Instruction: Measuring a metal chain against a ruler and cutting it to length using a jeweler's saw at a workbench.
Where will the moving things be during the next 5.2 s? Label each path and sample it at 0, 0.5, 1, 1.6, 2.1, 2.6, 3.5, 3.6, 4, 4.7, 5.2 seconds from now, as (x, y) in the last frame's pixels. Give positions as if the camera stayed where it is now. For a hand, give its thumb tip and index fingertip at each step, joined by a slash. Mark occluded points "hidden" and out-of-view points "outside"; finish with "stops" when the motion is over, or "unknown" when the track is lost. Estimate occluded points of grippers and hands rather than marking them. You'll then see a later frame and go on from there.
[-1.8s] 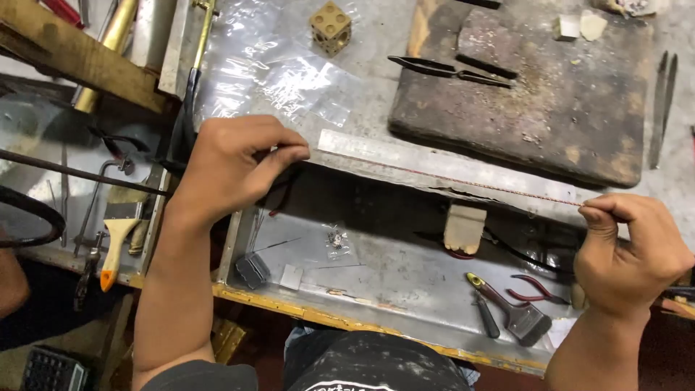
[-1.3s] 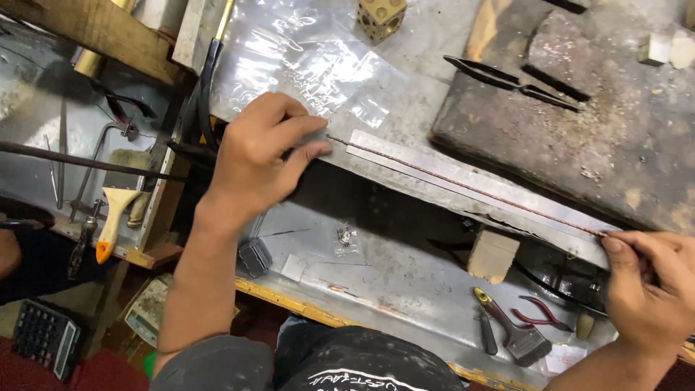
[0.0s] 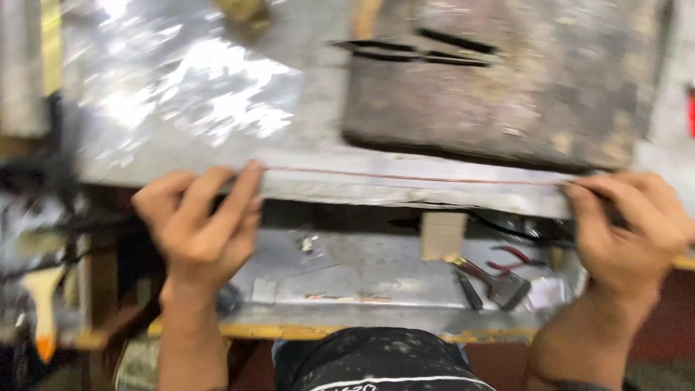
thin copper chain: (418, 178) (428, 182) (428, 188) (428, 188) (412, 180) (421, 179) (442, 182) (440, 182) (424, 181) (209, 165) (274, 160)
left hand: (256, 197)/(254, 166) (262, 193)/(263, 170) (263, 201)/(257, 176) (261, 202)/(257, 175) (352, 369)/(324, 384) outside (542, 181)/(538, 205) (536, 183)/(537, 205) (531, 185)/(539, 191) (161, 141)/(160, 153) (244, 152)/(235, 156)
right hand: (575, 178)/(581, 182) (588, 186)/(594, 186) (584, 193)/(593, 195) (586, 192)/(595, 192) (605, 184)/(600, 186) (609, 188)/(601, 190) (593, 190)/(595, 188) (592, 189)/(594, 189) (587, 188)/(590, 188) (266, 159)/(273, 166) (310, 155)/(311, 162)

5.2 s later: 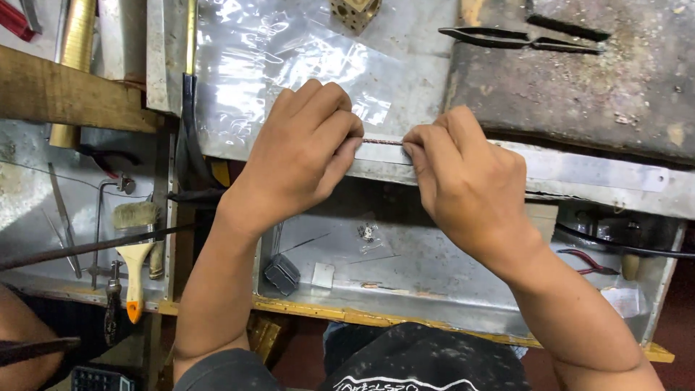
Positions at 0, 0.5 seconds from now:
right hand: (416, 137)/(416, 144) (430, 138)/(434, 131)

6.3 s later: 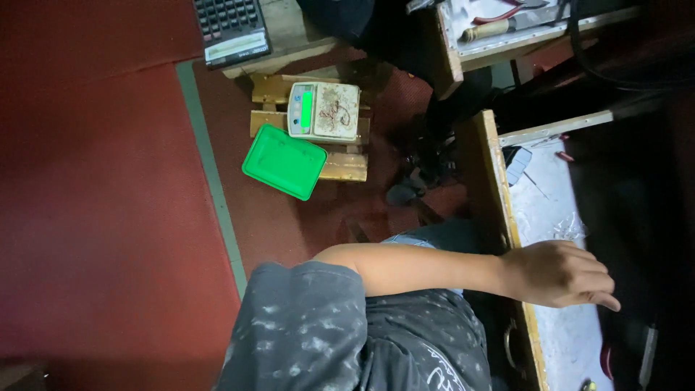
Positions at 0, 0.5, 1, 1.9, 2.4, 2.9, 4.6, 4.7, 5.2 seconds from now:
left hand: (610, 311)/(592, 296) (598, 307)/(569, 288) (604, 304)/(592, 294) (638, 305)/(595, 288) (634, 288)/(647, 288) (556, 199)/(568, 194) unknown

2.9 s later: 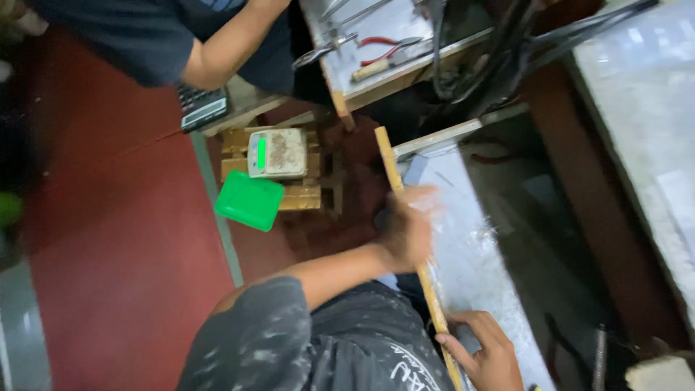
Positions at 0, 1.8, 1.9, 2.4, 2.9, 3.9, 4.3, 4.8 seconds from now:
thin copper chain: (287, 153) hidden hidden hidden outside outside outside outside
right hand: (438, 336)/(446, 322) (458, 352)/(470, 331) (465, 350)/(475, 336) outside outside outside outside unknown

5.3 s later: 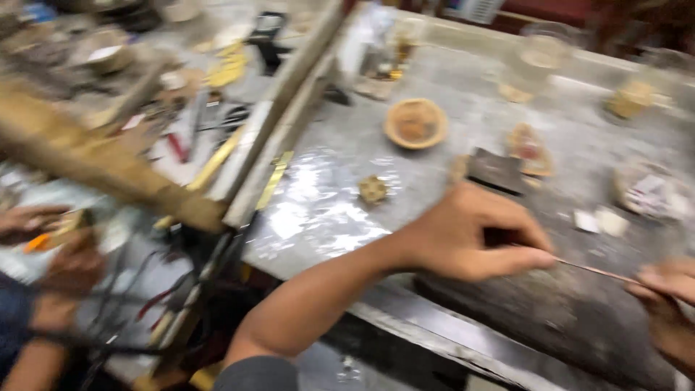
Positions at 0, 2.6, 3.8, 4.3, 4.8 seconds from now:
thin copper chain: (592, 269) (459, 325) (413, 278) stops
left hand: (548, 262)/(549, 258) (371, 335)/(369, 334) outside/(273, 389) (262, 390)/(271, 389) outside
right hand: (651, 326)/(642, 284) outside (387, 383)/(397, 379) outside outside

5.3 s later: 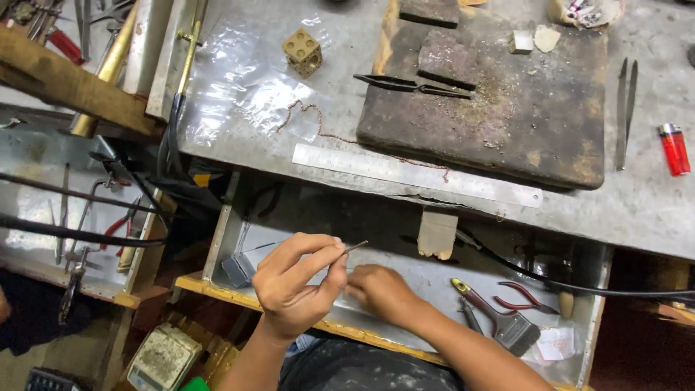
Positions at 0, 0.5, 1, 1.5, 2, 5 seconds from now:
metal-lined drawer with yellow front: (407, 274) (407, 274) (407, 274) (393, 272) (400, 268) (406, 319)
short thin metal wire: (354, 247) (371, 248) (361, 251) (339, 269) (338, 298) hidden
left hand: (342, 251)/(343, 254) (358, 252)/(357, 253) (346, 253)/(354, 264) (330, 274)/(310, 309) (331, 314)/(336, 309) unknown
right hand: (347, 292)/(349, 291) (353, 278)/(360, 282) (351, 279)/(361, 283) (378, 350)/(386, 336) (396, 369)/(394, 358) (511, 260)/(512, 263)

